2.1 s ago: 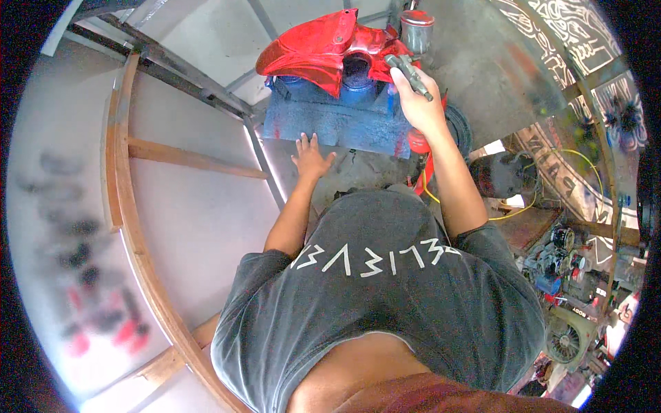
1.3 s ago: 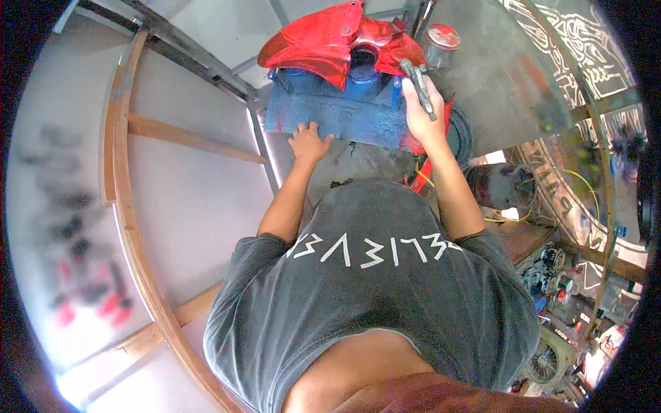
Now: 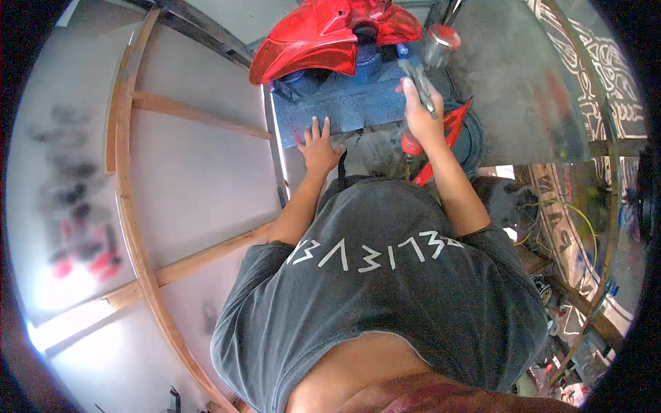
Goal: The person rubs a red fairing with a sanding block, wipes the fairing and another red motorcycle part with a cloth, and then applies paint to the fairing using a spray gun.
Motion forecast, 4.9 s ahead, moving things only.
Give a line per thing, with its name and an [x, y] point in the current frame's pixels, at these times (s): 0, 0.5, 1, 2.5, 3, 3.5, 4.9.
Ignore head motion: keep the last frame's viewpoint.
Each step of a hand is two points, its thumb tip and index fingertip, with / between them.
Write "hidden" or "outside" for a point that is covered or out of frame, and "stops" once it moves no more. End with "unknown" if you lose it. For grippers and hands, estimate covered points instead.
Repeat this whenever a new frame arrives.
metal spray gun with paint cup: [420, 78] [404, 62] [405, 52] [411, 47] [436, 61] [435, 85] [432, 117]
blue turntable board: [346, 93] [347, 90] [350, 88] [353, 80] [350, 86] [343, 97] [346, 89]
red motorcycle fairing: [333, 33] [329, 31] [328, 26] [329, 23] [337, 24] [339, 31] [344, 49]
left hand: [339, 148]/[326, 118] [341, 137]/[326, 119] [344, 136]/[331, 122] [352, 136]/[338, 119] [341, 135]/[323, 117] [345, 138]/[329, 118] [366, 158]/[345, 124]
right hand: [404, 81]/[401, 84] [391, 61]/[392, 62] [390, 53]/[391, 54] [400, 48]/[400, 49] [423, 59]/[421, 61] [421, 85]/[422, 89] [416, 118]/[418, 117]

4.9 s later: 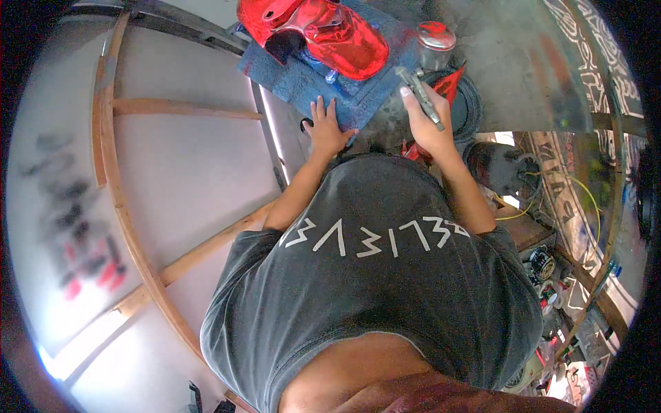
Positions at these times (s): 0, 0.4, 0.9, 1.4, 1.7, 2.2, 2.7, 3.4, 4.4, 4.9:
metal spray gun with paint cup: [419, 90] [394, 105] [384, 100] [365, 81] [349, 70] [348, 96] [345, 58] [349, 95] [353, 94] [340, 50]
red motorcycle fairing: [313, 26] [307, 41] [288, 52] [277, 51] [270, 53] [267, 58] stops
left hand: [356, 133]/[331, 100] [340, 127]/[315, 103] [329, 128]/[299, 108] [319, 128]/[288, 107] [313, 122]/[282, 104] [316, 120]/[282, 104] [317, 120]/[283, 104] [318, 120]/[284, 105] [316, 122]/[285, 106] [316, 125]/[291, 109]
right hand: [402, 92]/[404, 90] [379, 112]/[382, 109] [371, 105]/[370, 100] [352, 91]/[349, 84] [335, 81]/[334, 73] [336, 107]/[334, 99] [329, 72]/[326, 65] [341, 109]/[339, 105] [343, 107]/[343, 106] [326, 66]/[326, 66]

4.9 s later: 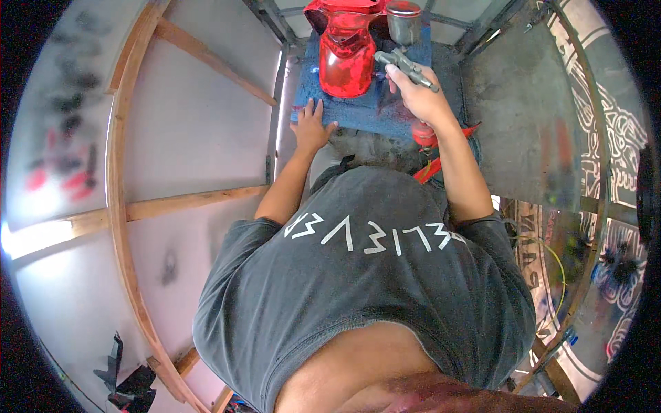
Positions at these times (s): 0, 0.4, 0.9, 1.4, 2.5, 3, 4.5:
metal spray gun with paint cup: [404, 64] [403, 103] [412, 75] [405, 117] [389, 120] [372, 79] [391, 116]
blue turntable board: [367, 75] [364, 76] [365, 71] [364, 72] [360, 72] [359, 71] [355, 69]
left hand: [336, 126]/[319, 101] [338, 129]/[324, 104] [340, 130]/[328, 104] [339, 135]/[329, 107] [331, 131]/[327, 103] [328, 129]/[325, 101] [334, 134]/[331, 113]
right hand: [388, 70]/[384, 71] [388, 110]/[389, 115] [396, 78]/[392, 82] [390, 122]/[389, 128] [373, 123]/[375, 135] [351, 82]/[354, 80] [371, 117]/[374, 111]

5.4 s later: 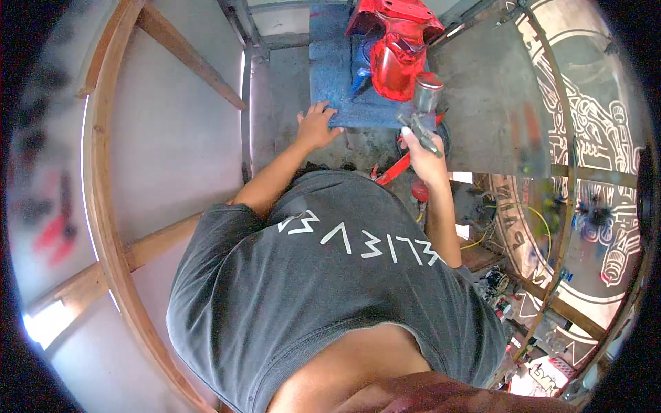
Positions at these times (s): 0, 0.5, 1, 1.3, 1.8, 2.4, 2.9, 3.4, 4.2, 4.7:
metal spray gun with paint cup: [419, 128] [423, 76] [421, 98] [421, 92] [408, 112] [421, 92] [422, 105] [414, 106] [436, 96] [452, 119]
red motorcycle fairing: [398, 45] [392, 47] [392, 47] [392, 47] [392, 47] [392, 47] [392, 47] [392, 47] [407, 47] [417, 41]
left hand: [340, 132]/[334, 112] [334, 131]/[329, 109] [334, 127]/[326, 106] [332, 127]/[324, 105] [331, 131]/[326, 108] [334, 134]/[329, 108] [334, 134]/[329, 108] [338, 135]/[333, 111] [355, 142]/[353, 124] [375, 139]/[370, 123]
right hand: [404, 130]/[402, 133] [407, 74]/[405, 70] [404, 97]/[404, 93] [405, 89]/[403, 88] [393, 112]/[393, 104] [406, 92]/[405, 90] [406, 104]/[403, 105] [399, 106]/[398, 107] [423, 91]/[421, 92] [439, 116]/[436, 115]

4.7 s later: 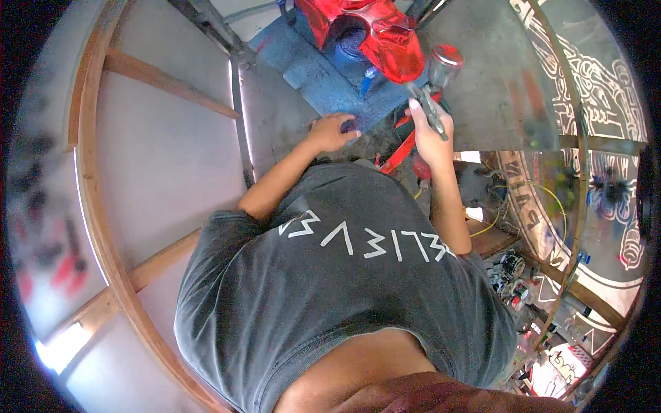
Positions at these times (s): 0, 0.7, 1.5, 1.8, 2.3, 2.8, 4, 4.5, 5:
metal spray gun with paint cup: [429, 103] [444, 72] [452, 58] [451, 46] [440, 48] [439, 49] [449, 56] [435, 50] [440, 56]
blue turntable board: [339, 64] [338, 71] [350, 66] [354, 66] [352, 66] [354, 62] [355, 62] [355, 61] [350, 66]
red motorcycle fairing: [370, 25] [357, 10] [365, 6] stops
left hand: [357, 135]/[351, 118] [331, 89]/[318, 73] [344, 108]/[334, 80] [347, 110]/[340, 81] [347, 110]/[341, 84] [349, 108]/[343, 83] [350, 108]/[345, 83] [349, 108]/[342, 83] [335, 109]/[333, 84]
right hand: [412, 102]/[411, 101] [433, 72]/[429, 77] [441, 55]/[436, 58] [441, 40]/[435, 43] [429, 44]/[424, 45] [429, 49]/[426, 48] [437, 49]/[432, 53] [425, 47]/[421, 44] [431, 53]/[425, 54]

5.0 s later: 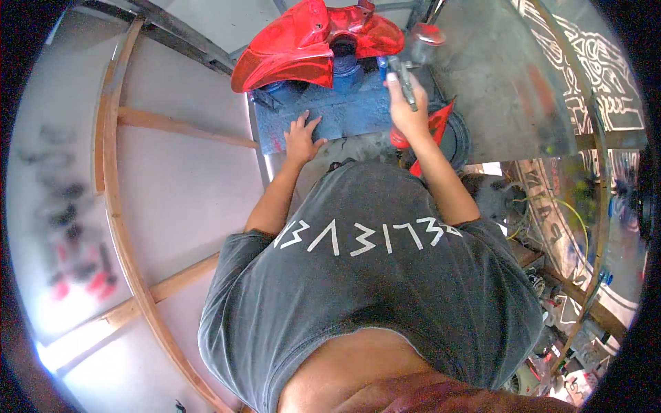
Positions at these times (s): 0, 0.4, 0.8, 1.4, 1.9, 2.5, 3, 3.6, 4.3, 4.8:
metal spray gun with paint cup: [405, 76] [396, 80] [402, 82] [416, 78] [404, 94] [397, 115] [382, 110] [398, 118] [401, 125] [392, 130]
blue turntable board: [334, 98] [333, 99] [330, 96] [331, 100] [326, 104] [323, 108] stops
red motorcycle fairing: [314, 39] [315, 42] [314, 43] [316, 44] [317, 45] [320, 49] [316, 49] [318, 55] [309, 57] [309, 57]
right hand: [392, 76]/[390, 77] [383, 81]/[384, 84] [389, 82]/[389, 82] [403, 74]/[404, 79] [390, 93]/[392, 94] [381, 118]/[383, 114] [367, 112]/[369, 106] [383, 115]/[384, 118] [385, 122]/[389, 120] [373, 127]/[379, 127]

